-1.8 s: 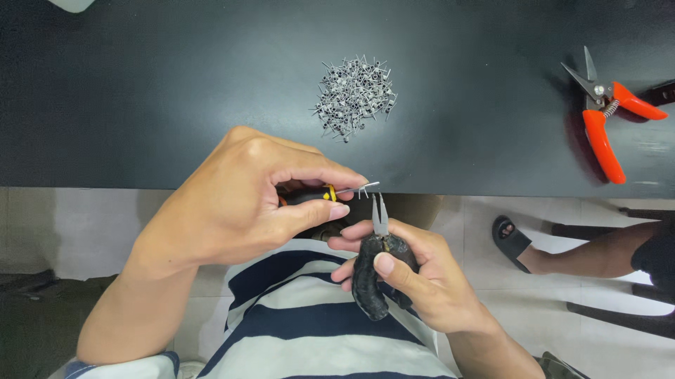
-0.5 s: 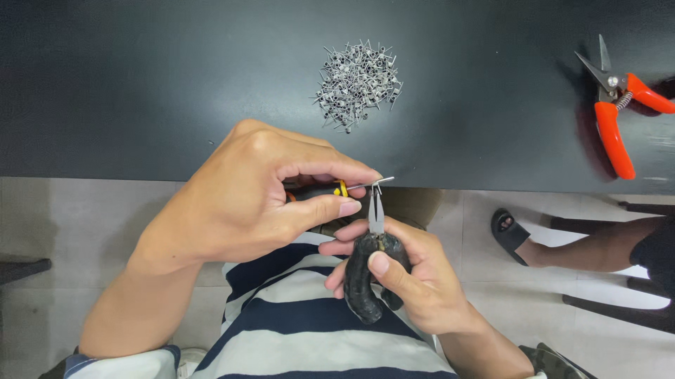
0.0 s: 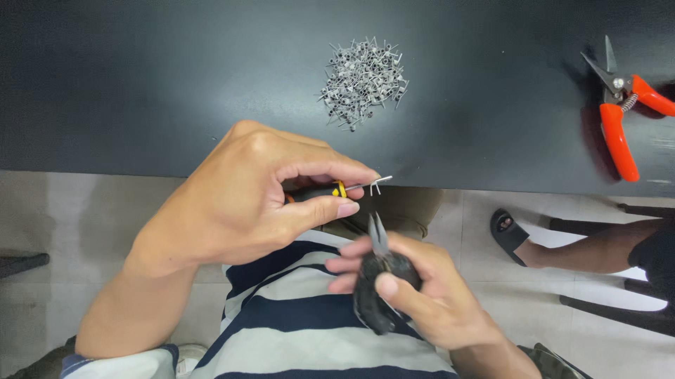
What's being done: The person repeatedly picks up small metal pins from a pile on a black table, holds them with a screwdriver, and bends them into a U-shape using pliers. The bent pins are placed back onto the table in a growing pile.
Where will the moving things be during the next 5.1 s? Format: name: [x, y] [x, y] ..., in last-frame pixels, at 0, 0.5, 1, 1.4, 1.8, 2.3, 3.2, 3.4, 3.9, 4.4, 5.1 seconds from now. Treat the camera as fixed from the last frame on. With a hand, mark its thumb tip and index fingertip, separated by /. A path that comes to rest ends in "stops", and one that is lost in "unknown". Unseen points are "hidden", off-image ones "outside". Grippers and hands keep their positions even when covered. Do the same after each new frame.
black and yellow screwdriver: [331, 189] [354, 222] [347, 222] [324, 199] [316, 179] [325, 171] [339, 191] [341, 192] [339, 193] [341, 198] [348, 200]
black-handled pliers: [383, 268] [441, 224] [432, 228] [524, 150] [525, 120] stops
orange-handled snips: [621, 96] [621, 96] [621, 96] [621, 96] [621, 96] [568, 134] [461, 210] [461, 210] [460, 211] [455, 223] [452, 176]
small two-legged metal pin: [374, 186] [397, 225] [389, 225] [363, 200] [351, 180] [361, 171] [377, 195] [378, 195] [378, 197] [379, 202] [388, 200]
left hand: [353, 200]/[371, 182] [373, 237]/[404, 225] [361, 236]/[397, 224] [329, 214]/[364, 199] [326, 199]/[350, 184] [344, 187]/[361, 173] [350, 206]/[371, 201] [351, 206]/[374, 198] [350, 209]/[374, 200] [349, 210]/[373, 204] [357, 216]/[388, 197]
right hand: [382, 276]/[348, 248] [409, 236]/[413, 205] [382, 230]/[405, 213] [553, 154]/[514, 131] [573, 95]/[589, 69] unknown

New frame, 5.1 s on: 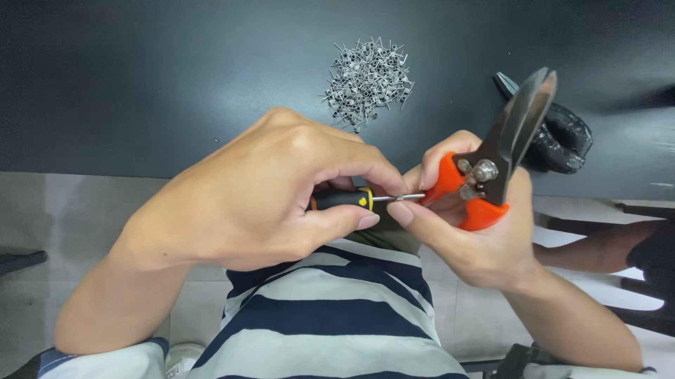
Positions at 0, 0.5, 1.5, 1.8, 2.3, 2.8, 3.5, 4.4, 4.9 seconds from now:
black and yellow screwdriver: [361, 199] [353, 197] [265, 135] [267, 144] [299, 135] [329, 252] [341, 258] stops
black-handled pliers: [551, 125] [551, 125] [551, 125] [551, 125] [561, 113] [499, 239] [481, 256] [482, 253] [494, 245]
orange-handled snips: [480, 177] [472, 180] [640, 117] [633, 110] [652, 103] stops
small two-legged metal pin: [401, 199] [392, 196] [301, 136] [305, 145] [349, 131] [351, 259] [363, 265] stops
left hand: [370, 215]/[402, 197] [363, 214]/[397, 195] [280, 150]/[298, 137] [280, 158]/[300, 146] [334, 145]/[341, 130] [358, 252]/[350, 240] [366, 257]/[359, 256] [368, 253]/[363, 255] [366, 252]/[359, 250]
right hand: [396, 206]/[428, 182] [385, 207]/[416, 188] [618, 113]/[621, 146] [625, 109]/[614, 130] [535, 156]/[552, 82] [462, 220]/[432, 197] [456, 227]/[403, 219] [453, 221]/[407, 219] [461, 220]/[417, 211]

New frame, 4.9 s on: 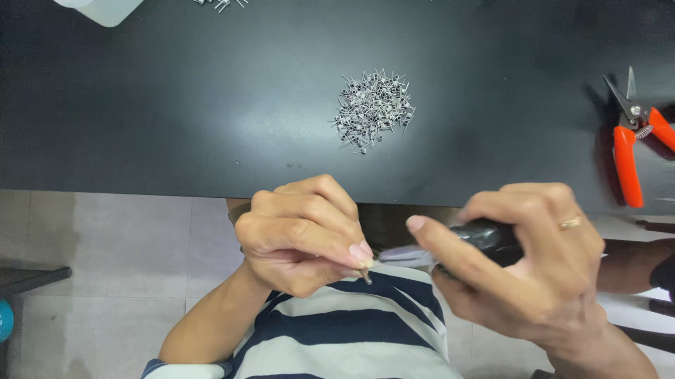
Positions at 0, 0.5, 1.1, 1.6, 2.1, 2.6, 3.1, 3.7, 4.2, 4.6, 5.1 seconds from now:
black and yellow screwdriver: [346, 262] [371, 232] [370, 240] [350, 212] [346, 193] [345, 188] [350, 194] [369, 217] [346, 208] [342, 193] [344, 193]
black-handled pliers: [469, 244] [468, 244] [458, 228] [466, 221] [383, 261] [375, 258] [382, 257] [449, 232] [445, 233] [378, 259] [376, 255]
small two-legged metal pin: [365, 268] [411, 241] [409, 243] [395, 223] [387, 200] [387, 195] [393, 195] [410, 229] [381, 216] [377, 197] [376, 195]
left hand: [369, 260]/[363, 258] [404, 236]/[408, 231] [383, 250]/[413, 231] [370, 230]/[394, 211] [363, 207]/[383, 192] [367, 206]/[386, 189] [369, 204]/[384, 188] [388, 233]/[406, 219] [368, 226]/[383, 216] [355, 205]/[376, 191] [360, 204]/[375, 192]
right hand: [459, 233]/[417, 224] [414, 246]/[432, 225] [406, 239]/[433, 218] [455, 231]/[441, 199] [378, 268]/[347, 234] [375, 263]/[343, 235] [381, 259]/[353, 243] [439, 232]/[423, 206] [432, 235]/[419, 210] [372, 258]/[346, 236] [370, 256]/[344, 240]

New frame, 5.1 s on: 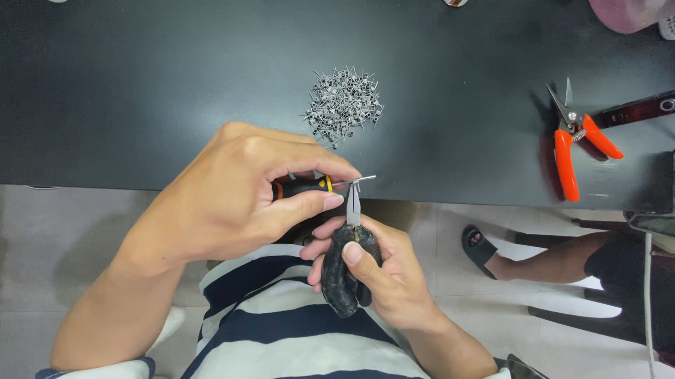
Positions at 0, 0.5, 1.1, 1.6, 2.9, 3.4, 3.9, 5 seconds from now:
black and yellow screwdriver: [321, 185] [315, 191] [316, 195] [334, 214] [236, 130] [222, 108] [304, 163] [333, 204]
black-handled pliers: [351, 246] [365, 254] [361, 252] [405, 218] [473, 207] [462, 152] [472, 151] [472, 151]
small two-legged metal pin: [354, 184] [350, 190] [349, 195] [371, 217] outside stops
small two-legged metal pin: hidden hidden hidden hidden hidden hidden [339, 145] [379, 190]
left hand: [336, 196]/[350, 184] [331, 202]/[347, 187] [330, 204]/[344, 193] [352, 229]/[370, 220] [276, 167]/[257, 109] [248, 114]/[244, 83] [319, 169]/[331, 145] [351, 215]/[364, 201]
right hand: [345, 248]/[318, 234] [357, 258]/[331, 241] [356, 253]/[331, 243] [388, 225]/[380, 200] [482, 214]/[452, 184] [443, 155]/[457, 124] [338, 153]/[345, 151] [378, 197]/[386, 190]

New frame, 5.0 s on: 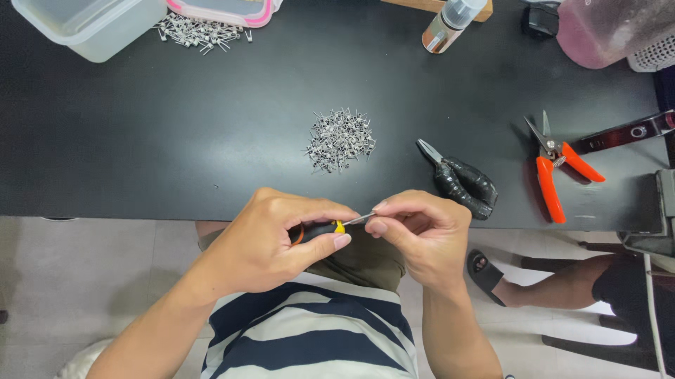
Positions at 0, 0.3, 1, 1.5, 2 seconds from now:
black and yellow screwdriver: [331, 228] [332, 231] [327, 215] [327, 203] [327, 205]
black-handled pliers: [456, 179] [456, 179] [454, 179] [394, 214] [391, 216]
small two-legged metal pin: [372, 215] [367, 222] [353, 202] [353, 175] [352, 180]
left hand: [347, 237]/[359, 225] [348, 239]/[360, 229] [339, 222]/[360, 199] [339, 206]/[355, 167] [337, 210]/[354, 169]
right hand: [371, 221]/[379, 215] [369, 221]/[374, 217] [455, 210]/[452, 156] [389, 211]/[392, 181] [388, 208]/[389, 181]

